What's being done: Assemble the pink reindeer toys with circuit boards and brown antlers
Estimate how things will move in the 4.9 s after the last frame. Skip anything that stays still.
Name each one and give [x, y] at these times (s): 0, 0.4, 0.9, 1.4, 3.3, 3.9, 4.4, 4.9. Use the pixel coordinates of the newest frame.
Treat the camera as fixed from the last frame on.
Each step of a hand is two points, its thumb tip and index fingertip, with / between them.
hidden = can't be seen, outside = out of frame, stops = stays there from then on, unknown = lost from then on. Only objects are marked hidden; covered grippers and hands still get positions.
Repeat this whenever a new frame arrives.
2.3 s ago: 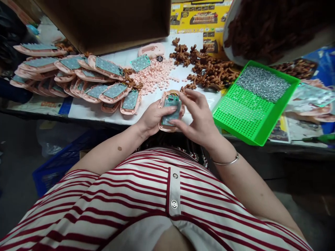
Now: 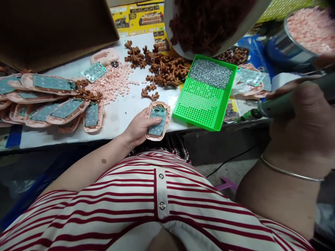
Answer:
electric screwdriver: hidden [261, 72] [254, 69] [250, 85] [259, 75] [253, 65] [242, 104] [232, 109]
left hand: [167, 119]/[165, 110] [167, 114]/[163, 106] [167, 113]/[163, 107] [167, 121]/[166, 114] [165, 120]/[164, 115] [165, 118]/[164, 113] [162, 113]/[161, 106] [163, 114]/[160, 107]

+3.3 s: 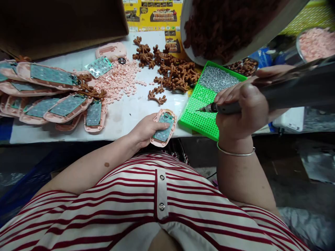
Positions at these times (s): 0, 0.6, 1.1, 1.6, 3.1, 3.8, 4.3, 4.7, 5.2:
pink toy shell with fitted circuit board: [164, 128] [164, 127] [162, 121] [162, 122] [126, 125] [128, 131] [131, 133] [135, 138] [137, 140]
electric screwdriver: [272, 92] [270, 83] [257, 124] [248, 129] [301, 159] stops
brown antler piece: [157, 96] [157, 96] [157, 96] [157, 96] [157, 96] [153, 99] [150, 102] [146, 113] [145, 120]
left hand: [172, 127]/[171, 121] [173, 126]/[171, 119] [170, 119]/[168, 112] [171, 121]/[168, 113] [131, 122]/[132, 112] [131, 131]/[139, 119] [136, 133]/[138, 119] [142, 140]/[145, 126] [143, 143]/[147, 132]
right hand: [236, 89]/[216, 82] [219, 90]/[228, 82] [227, 124]/[236, 122] [192, 137]/[201, 125] [170, 109]/[167, 104] [137, 115]/[146, 118] [149, 111]/[152, 111] [144, 118]/[148, 117] [146, 123]/[149, 125]

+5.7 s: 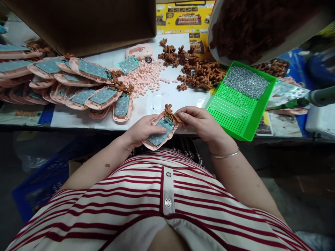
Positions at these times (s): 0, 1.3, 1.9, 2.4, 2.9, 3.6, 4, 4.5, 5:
pink toy shell with fitted circuit board: [161, 132] [161, 134] [160, 135] [160, 135] [162, 135] [158, 127] [159, 127] [133, 105] [133, 104]
brown antler piece: [172, 114] [172, 119] [173, 121] [173, 122] [174, 120] [168, 108] [168, 107] [138, 95] [139, 96]
left hand: [170, 133]/[171, 126] [169, 137]/[168, 128] [169, 138]/[167, 132] [168, 139]/[168, 130] [170, 140]/[170, 130] [169, 127]/[166, 110] [166, 125]/[167, 109] [133, 106]/[129, 90] [140, 109]/[138, 97]
right hand: [177, 114]/[174, 118] [169, 114]/[171, 114] [171, 117]/[173, 117] [172, 120]/[174, 121] [169, 118]/[173, 118] [178, 105]/[174, 106] [171, 108]/[172, 110] [170, 99]/[172, 99] [139, 54]/[142, 48]

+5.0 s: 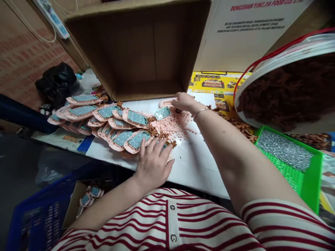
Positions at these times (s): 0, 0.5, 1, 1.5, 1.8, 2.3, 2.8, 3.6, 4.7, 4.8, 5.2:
pink toy shell with fitted circuit board: [163, 149] [162, 156] stops
pink toy shell: [169, 102] [170, 100] [202, 83] [220, 152] [200, 138] [183, 139] [180, 142] [171, 158] [174, 161] [178, 162] [202, 173]
green circuit board: [162, 113] [162, 113] [180, 131] [227, 176] [210, 161] [190, 147] [197, 161] [183, 181] [180, 179] [184, 181] [211, 205]
small round speaker: [178, 110] [178, 110] [185, 122] [191, 134] [194, 140] [186, 142] [178, 144] [179, 153] [184, 165] [184, 166] [200, 163]
left hand: [172, 157]/[171, 145] [168, 156]/[169, 145] [173, 163]/[174, 151] [197, 150]/[209, 124] [188, 145]/[197, 120] [177, 149]/[178, 122] [193, 151]/[181, 140] [185, 165]/[173, 152] [175, 160]/[176, 149] [176, 159]/[179, 149] [195, 169]/[201, 154]
right hand: [173, 104]/[175, 99] [171, 100]/[174, 98] [212, 82]/[207, 88] [220, 146]/[220, 140] [214, 135]/[210, 131] [196, 150]/[193, 145] [201, 170]/[201, 167] [195, 144]/[188, 141] [186, 193]/[181, 166] [195, 197]/[190, 171] [241, 210]/[223, 185]

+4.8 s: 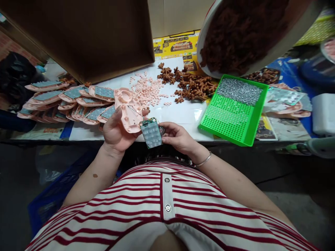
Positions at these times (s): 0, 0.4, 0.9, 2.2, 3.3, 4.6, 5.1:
pink toy shell: [129, 109] [144, 111] [171, 105] hidden [168, 135] [158, 134] [152, 129]
green circuit board: [151, 133] [164, 137] [210, 118] [182, 143] hidden hidden [168, 141]
small round speaker: [161, 130] [184, 124] [233, 104] [174, 126] [174, 120] [157, 119] [150, 115]
left hand: [123, 106]/[137, 105] [141, 110]/[150, 101] [171, 110]/[177, 98] unknown
right hand: [159, 141]/[156, 126] [184, 133]/[177, 125] [236, 108]/[215, 108] [179, 129]/[174, 124] [173, 123]/[176, 119] [172, 149]/[171, 117] [167, 140]/[162, 133]

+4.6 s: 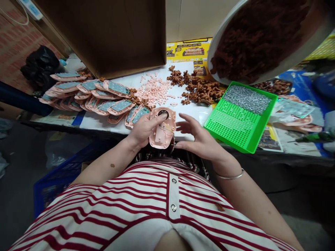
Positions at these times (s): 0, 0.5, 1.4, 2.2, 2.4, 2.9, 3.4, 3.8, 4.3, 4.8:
pink toy shell: [162, 128] [157, 123] [165, 141] [167, 143] [168, 143] stops
green circuit board: hidden [170, 137] [187, 116] [185, 116] [185, 117] [187, 119] [188, 120] [190, 120] [190, 121] [192, 125]
small round speaker: [163, 114] [157, 110] [169, 129] [171, 130] [172, 131] [174, 133] stops
left hand: [171, 115]/[170, 116] [163, 109]/[162, 110] [172, 126]/[176, 131] [178, 136]/[179, 134] [177, 141]/[179, 135] [174, 147]/[178, 132] [179, 133]/[181, 137] [183, 136]/[181, 140] [180, 139]/[180, 138] [179, 139]/[181, 138]
right hand: [173, 144]/[176, 115] [170, 136]/[166, 131] [184, 111]/[194, 104] [183, 110]/[187, 104] [185, 110]/[187, 102] [186, 112]/[189, 104] [187, 113]/[192, 106] [189, 114]/[189, 110] [187, 129]/[188, 108] [187, 124]/[194, 126]

